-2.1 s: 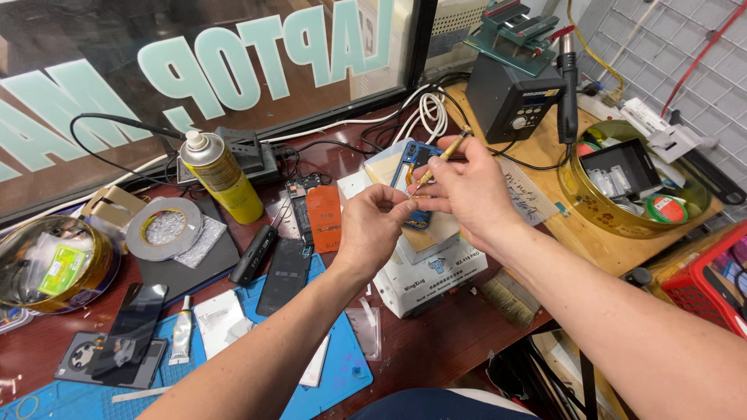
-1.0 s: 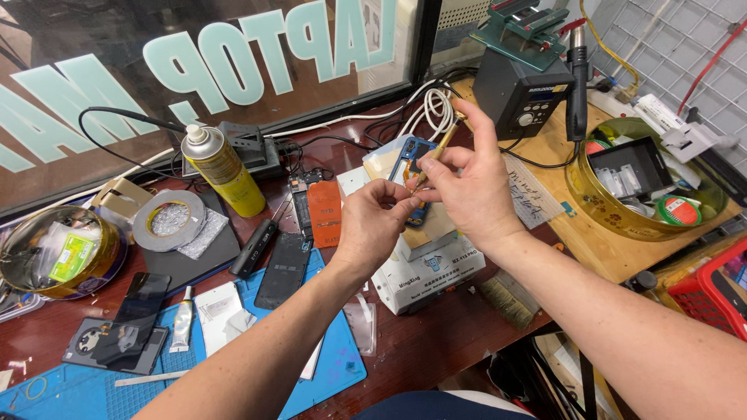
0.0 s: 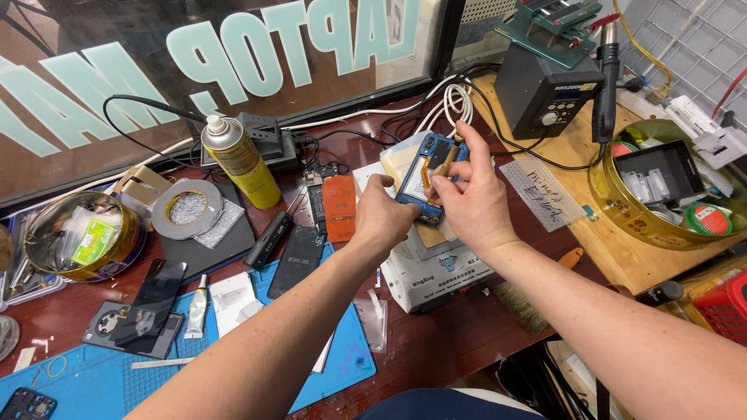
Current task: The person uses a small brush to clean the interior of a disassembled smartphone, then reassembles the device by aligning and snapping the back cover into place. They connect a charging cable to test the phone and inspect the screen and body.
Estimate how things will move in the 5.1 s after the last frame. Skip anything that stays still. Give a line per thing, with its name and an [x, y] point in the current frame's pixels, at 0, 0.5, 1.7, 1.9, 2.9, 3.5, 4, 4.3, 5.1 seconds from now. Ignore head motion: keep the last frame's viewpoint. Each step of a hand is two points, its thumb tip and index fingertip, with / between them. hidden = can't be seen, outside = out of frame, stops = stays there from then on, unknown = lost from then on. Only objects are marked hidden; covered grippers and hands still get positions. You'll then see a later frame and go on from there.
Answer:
gold precision screwdriver: [446, 165] [445, 165] [437, 167] [427, 175] [438, 174] [433, 181] stops
right hand: [436, 179]/[459, 126] [436, 179]/[460, 126] [430, 186]/[441, 137] [418, 189]/[423, 148] [425, 175]/[434, 166] [428, 185]/[433, 173] [423, 184]/[433, 171] [426, 186]/[432, 173] [430, 185]/[439, 176]

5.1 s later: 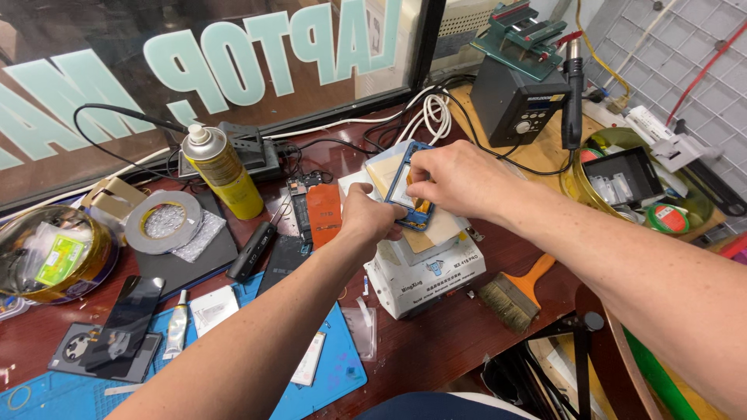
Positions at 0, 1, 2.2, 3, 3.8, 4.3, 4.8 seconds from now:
gold precision screwdriver: [420, 192] [423, 182] [457, 193] [416, 177] [423, 177] [426, 179] [447, 188]
left hand: [403, 212]/[370, 190] [409, 216]/[394, 212] [358, 205]/[359, 201] [356, 194]/[361, 191] [361, 191]/[370, 184] [377, 201]/[379, 191] [408, 195]/[414, 190]
right hand: [414, 192]/[423, 184] [420, 189]/[409, 177] [451, 189]/[451, 185] [414, 167]/[411, 161] [417, 169]/[414, 163] [421, 175]/[414, 162] [443, 186]/[436, 174]

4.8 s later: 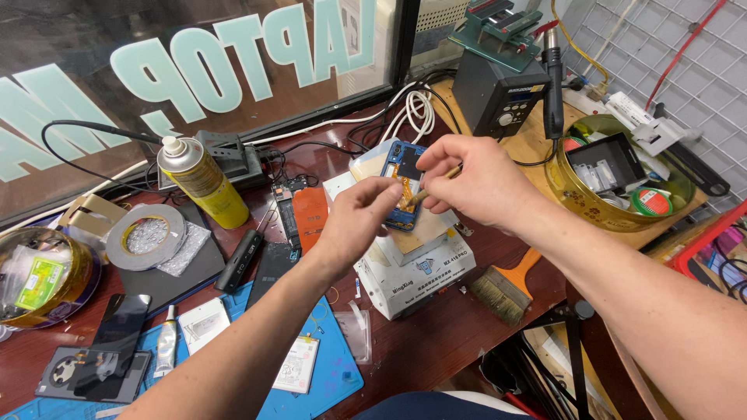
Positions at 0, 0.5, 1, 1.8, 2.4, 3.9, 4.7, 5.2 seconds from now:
gold precision screwdriver: [433, 186] [434, 201] [411, 203] [396, 200] [407, 195] [441, 215] [432, 240] [413, 170]
opened blue smartphone with orange flex cable: [403, 186] [402, 184] [405, 182] [399, 183] [400, 182] [394, 185] [383, 177] [401, 195]
left hand: [395, 194]/[401, 189] [404, 237]/[409, 220] [402, 235]/[411, 222] [399, 217]/[399, 206] [395, 222]/[401, 211] [363, 198]/[353, 206] [359, 203]/[364, 210] [341, 217]/[331, 222]
right hand: [429, 183]/[421, 172] [432, 201]/[425, 186] [407, 209]/[410, 198] [403, 195]/[398, 190] [407, 199]/[397, 192] [438, 201]/[442, 207] [427, 226]/[435, 228] [433, 156]/[423, 160]

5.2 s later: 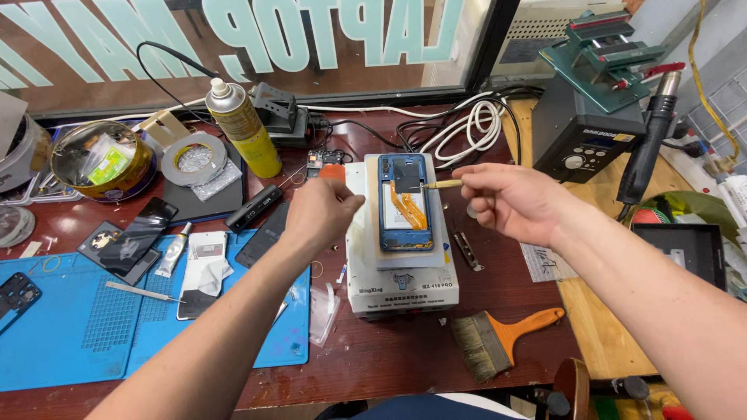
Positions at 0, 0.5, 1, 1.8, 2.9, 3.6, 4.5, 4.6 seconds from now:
gold precision screwdriver: [447, 183] [462, 171] [450, 175] [459, 157] [440, 111] [439, 190] [421, 198] [415, 197]
left hand: [360, 203]/[351, 205] [373, 189]/[374, 179] [372, 183]/[373, 181] [358, 161]/[353, 157] [382, 165]/[387, 151] [392, 231]/[429, 183] [407, 236]/[423, 186] [406, 236]/[419, 186]
right hand: [472, 176]/[462, 177] [491, 158]/[478, 163] [478, 160]/[466, 166] [457, 152]/[456, 151] [435, 115]/[461, 58] [429, 199]/[441, 168] [411, 203]/[420, 195] [408, 207]/[419, 200]

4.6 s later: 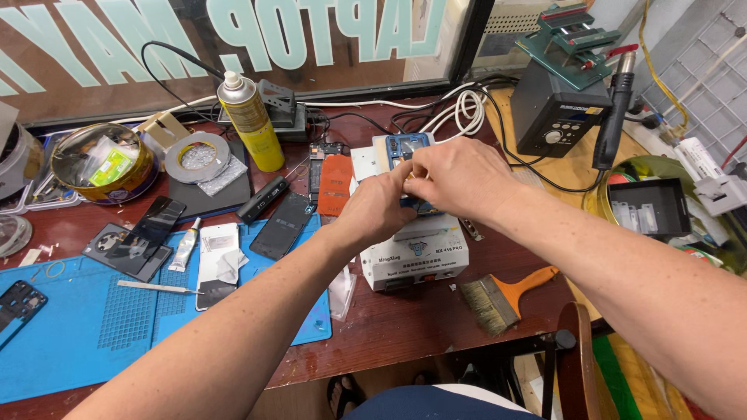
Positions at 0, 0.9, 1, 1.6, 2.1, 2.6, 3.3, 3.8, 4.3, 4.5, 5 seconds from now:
gold precision screwdriver: [419, 175] [426, 175] [424, 175] [424, 172] [426, 178] [415, 180] [423, 177] [426, 173] [426, 174] [425, 181] [443, 190]
left hand: [411, 214]/[419, 167] [410, 218]/[416, 158] [406, 218]/[413, 163] [406, 218]/[416, 159] [410, 219]/[417, 165] [411, 217]/[421, 173] [406, 220]/[417, 158] [408, 219]/[415, 155] [410, 221]/[421, 159] [412, 215]/[430, 171] [360, 168]/[363, 161]
right hand: [413, 184]/[422, 177] [417, 190]/[426, 177] [413, 189]/[420, 175] [415, 184]/[432, 173] [417, 195]/[423, 175] [416, 187]/[410, 178] [416, 189]/[418, 175] [419, 183]/[433, 171] [418, 185]/[423, 168] [419, 189]/[417, 175] [426, 204]/[424, 160]

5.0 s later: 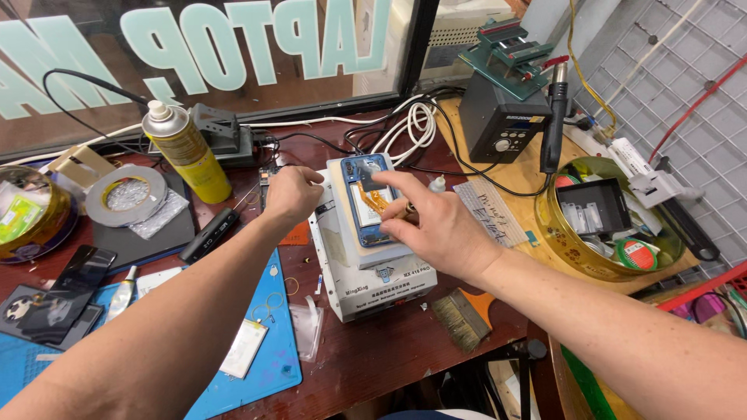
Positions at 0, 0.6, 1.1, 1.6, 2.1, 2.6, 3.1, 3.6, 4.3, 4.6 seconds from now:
gold precision screwdriver: [404, 211] [409, 201] [421, 174] [402, 160] [408, 172] [409, 185] [402, 184] [394, 192] [377, 201] [384, 200]
left hand: [316, 188]/[319, 180] [325, 192]/[323, 192] [312, 174]/[308, 169] [341, 186]/[344, 175] [345, 193]/[349, 182] [372, 211]/[372, 189] [360, 242]/[389, 190] [361, 244]/[385, 200] [378, 239]/[381, 216] [379, 238]/[381, 214]
right hand: [388, 226]/[382, 181] [403, 193]/[401, 170] [422, 161]/[422, 145] [402, 146]/[398, 125] [407, 159]/[403, 141] [404, 177]/[398, 167] [394, 194]/[390, 183] [392, 201]/[386, 191] [382, 207]/[374, 197] [382, 206]/[377, 193]

